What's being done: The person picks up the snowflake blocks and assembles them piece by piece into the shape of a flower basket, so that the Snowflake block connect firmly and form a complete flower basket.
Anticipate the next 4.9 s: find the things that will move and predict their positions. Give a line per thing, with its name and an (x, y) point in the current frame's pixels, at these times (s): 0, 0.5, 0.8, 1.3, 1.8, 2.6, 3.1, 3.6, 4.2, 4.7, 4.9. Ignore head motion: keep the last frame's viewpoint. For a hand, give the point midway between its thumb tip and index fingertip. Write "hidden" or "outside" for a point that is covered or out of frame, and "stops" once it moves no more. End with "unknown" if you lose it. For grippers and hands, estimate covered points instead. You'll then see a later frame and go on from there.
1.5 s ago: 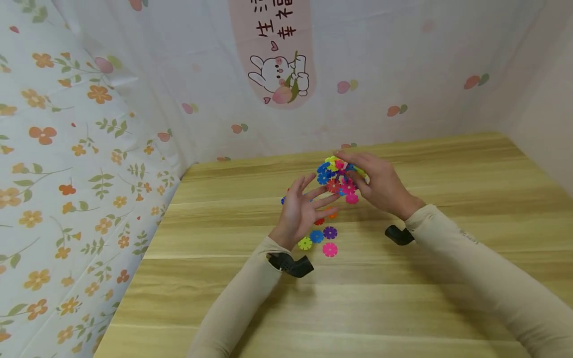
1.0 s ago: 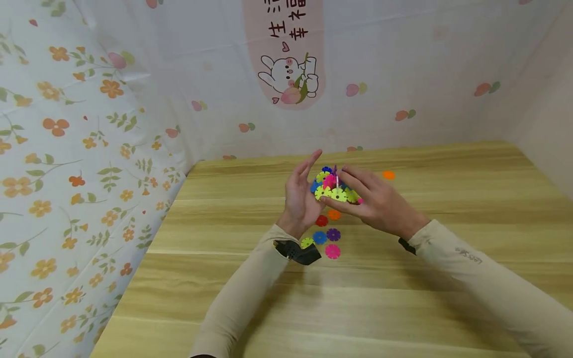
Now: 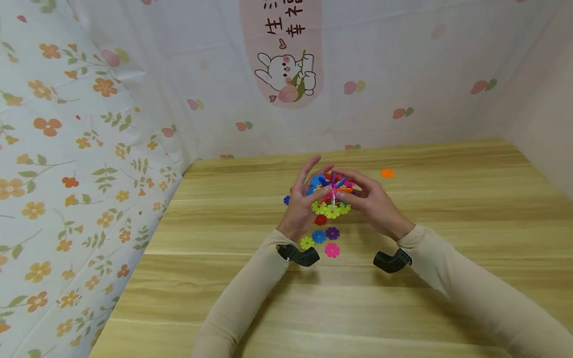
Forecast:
multicolored snowflake block basket: (331, 196) (336, 201) (339, 204) (341, 208) (338, 212) (339, 211) (340, 213) (336, 218) stops
orange snowflake block: (388, 173) (388, 173) (388, 173) (388, 173) (388, 173) (391, 170) (386, 168) (391, 173) (365, 176) (348, 189) (347, 192)
left hand: (328, 170) (339, 185) (342, 193) (346, 201) (339, 201) (341, 200) (339, 199) (339, 199) (334, 193) (337, 193) (338, 196)
right hand: (340, 180) (343, 190) (345, 190) (343, 194) (371, 175) (389, 175) (388, 169) (396, 177) (365, 173) (347, 188) (346, 191)

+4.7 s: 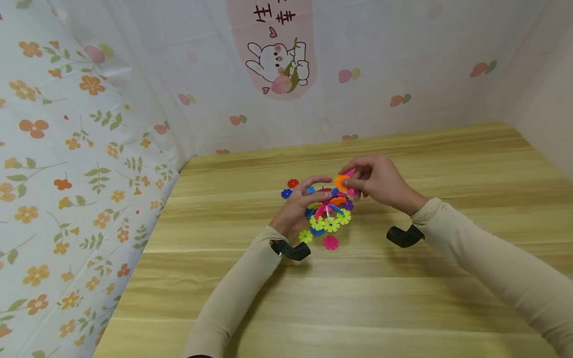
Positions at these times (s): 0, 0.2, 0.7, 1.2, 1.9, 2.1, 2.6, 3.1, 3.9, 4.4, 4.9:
orange snowflake block: (343, 183) (341, 186) (339, 187) (332, 184) (326, 183) (325, 183) (325, 182) (326, 184) (317, 186) (315, 184) (315, 182)
pink snowflake block: hidden hidden hidden (352, 190) (351, 186) (344, 180) (341, 183) (340, 189) (331, 184) (329, 181) (329, 178)
purple snowflake block: hidden hidden hidden hidden hidden hidden hidden hidden (374, 183) (373, 183) (352, 190)
right hand: (343, 181) (342, 184) (339, 186) (357, 190) (355, 182) (350, 176) (346, 179) (344, 186) (371, 175) (374, 185) (354, 185)

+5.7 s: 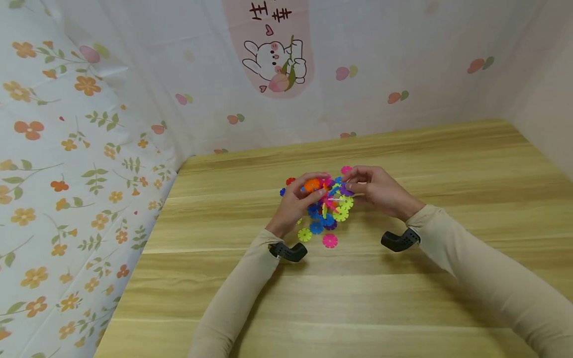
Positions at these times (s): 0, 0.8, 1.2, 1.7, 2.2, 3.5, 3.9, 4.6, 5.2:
multicolored snowflake block basket: (327, 200) (326, 196) (330, 200) (325, 199) (320, 196) (317, 188) (316, 190) (324, 204) (311, 199)
orange snowflake block: (312, 185) (309, 183) (312, 186) (308, 184) (303, 182) (298, 180) (297, 183) (307, 211) (295, 208)
pink snowflake block: (327, 181) (322, 175) (327, 180) (322, 178) (316, 177) (308, 170) (308, 174) (303, 193) (290, 190)
purple snowflake block: (346, 188) (338, 179) (339, 181) (334, 182) (329, 179) (322, 169) (323, 172) (314, 186) (298, 181)
light blue snowflake block: (340, 181) (340, 181) (340, 181) (340, 181) (340, 181) (336, 174) (333, 180) (328, 185) (311, 178)
left hand: (329, 182) (323, 180) (331, 185) (327, 181) (314, 176) (315, 175) (314, 177) (323, 182) (308, 177)
right hand: (348, 184) (341, 171) (338, 174) (339, 175) (348, 176) (339, 171) (336, 177) (330, 180) (338, 201)

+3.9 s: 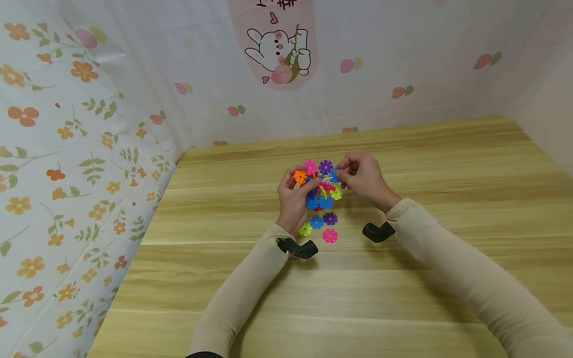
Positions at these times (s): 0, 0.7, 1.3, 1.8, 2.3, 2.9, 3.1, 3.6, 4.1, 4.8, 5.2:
multicolored snowflake block basket: (319, 185) (326, 199) (314, 193) (317, 194) (319, 194) (319, 192) (320, 193) (322, 195) (312, 183) stops
orange snowflake block: (300, 177) (309, 206) (298, 202) (299, 203) (301, 204) (304, 203) (306, 203) (308, 205) (300, 191) stops
pink snowflake block: (311, 168) (306, 188) (292, 184) (295, 185) (297, 186) (298, 185) (299, 185) (302, 189) hidden hidden hidden
purple snowflake block: (326, 167) (317, 181) (301, 175) (303, 177) (305, 177) (306, 177) (307, 177) (309, 181) (295, 169) stops
light blue snowflake block: (336, 175) (331, 180) (314, 172) (318, 172) (319, 172) (320, 172) (320, 172) (323, 176) (308, 163) (303, 163) (302, 163)
orange snowflake block: hidden hidden hidden (341, 204) (345, 179) (335, 176) (334, 174) (336, 180) (321, 165) (316, 163) (316, 162)
purple snowflake block: (330, 219) (330, 219) (330, 219) (330, 219) (330, 219) (330, 219) (330, 219) (330, 219) (330, 219) (340, 210) (342, 182)
left hand: (317, 171) (326, 176) (311, 172) (315, 177) (316, 178) (318, 178) (319, 178) (321, 181) (303, 168) stops
right hand: (339, 172) (333, 175) (340, 196) (345, 197) (348, 172) (337, 172) (336, 171) (338, 178) (342, 177) (339, 213) (343, 181)

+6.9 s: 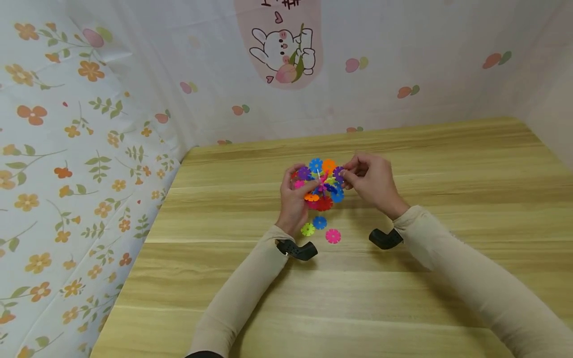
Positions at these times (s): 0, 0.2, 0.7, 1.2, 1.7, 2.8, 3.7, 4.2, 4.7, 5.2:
orange snowflake block: (312, 198) (313, 199) (317, 202) (317, 201) (327, 201) (320, 198) (322, 197) (328, 198) (333, 201) (335, 201)
pink snowflake block: (299, 185) (301, 186) (304, 186) (305, 186) (311, 196) (303, 200) (305, 200) (311, 202) (316, 203) (318, 204)
light blue snowflake block: (316, 165) (316, 167) (322, 169) (320, 169) (313, 171) (291, 177) (293, 178) (299, 180) (304, 181) (305, 182)
orange snowflake block: (329, 166) (329, 167) (335, 171) (334, 171) (326, 167) (300, 168) (303, 171) (308, 174) (313, 174) (313, 176)
purple snowflake block: (340, 174) (341, 177) (345, 179) (344, 181) (339, 170) (312, 166) (316, 165) (323, 167) (327, 168) (327, 169)
pink snowflake block: (333, 236) (333, 236) (333, 236) (333, 236) (333, 236) (333, 236) (347, 220) (343, 172) stops
left hand: (316, 171) (319, 174) (323, 175) (320, 174) (318, 167) (307, 166) (311, 169) (320, 175) (325, 175) (327, 175)
right hand: (345, 174) (347, 179) (352, 181) (349, 182) (345, 169) (339, 214) (350, 217) (350, 170) (347, 170) (346, 176)

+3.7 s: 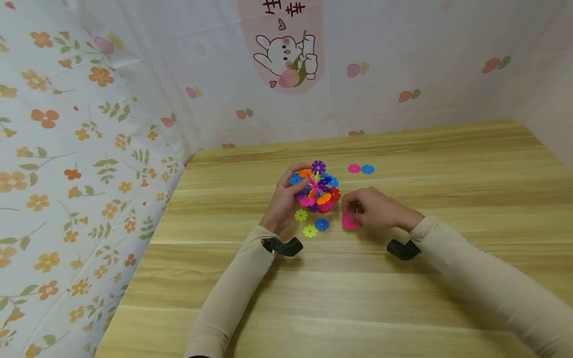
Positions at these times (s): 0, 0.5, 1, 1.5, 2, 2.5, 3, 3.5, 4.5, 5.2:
multicolored snowflake block basket: (315, 187) (321, 188) (326, 189) (326, 189) (326, 192) (328, 201) (317, 191) (308, 186) (314, 191) (317, 193)
orange snowflake block: (324, 199) (330, 200) (335, 203) (337, 202) (337, 206) (346, 206) (337, 192) (325, 183) (331, 192) (335, 194)
pink snowflake block: (307, 202) (313, 204) (318, 205) (320, 206) (320, 208) (334, 218) (329, 206) (317, 198) (322, 206) (326, 206)
light blue snowflake block: (295, 180) (302, 182) (306, 183) (307, 184) (306, 183) hidden hidden hidden hidden hidden
orange snowflake block: (305, 173) (311, 176) (315, 176) (315, 178) (316, 176) (310, 191) (297, 187) stops
purple snowflake block: (318, 167) (324, 169) (329, 170) (329, 172) (329, 174) (319, 184) (305, 177) (296, 171) (301, 176) (305, 179)
pink snowflake block: (349, 222) (345, 174) (343, 175) (343, 177) (342, 180) (331, 182) (317, 174) (307, 167) (313, 173) (317, 175)
pink snowflake block: (355, 168) hidden hidden hidden hidden hidden hidden (353, 169) (352, 183) (332, 180)
left hand: (313, 172) (322, 177) (327, 178) (329, 177) (322, 173) (322, 182) (311, 177) (303, 175) (314, 189) (318, 189)
right hand: (352, 218) (352, 172) (348, 172) (348, 178) (347, 179) (334, 178) (346, 169) (357, 166) (358, 182) (336, 178)

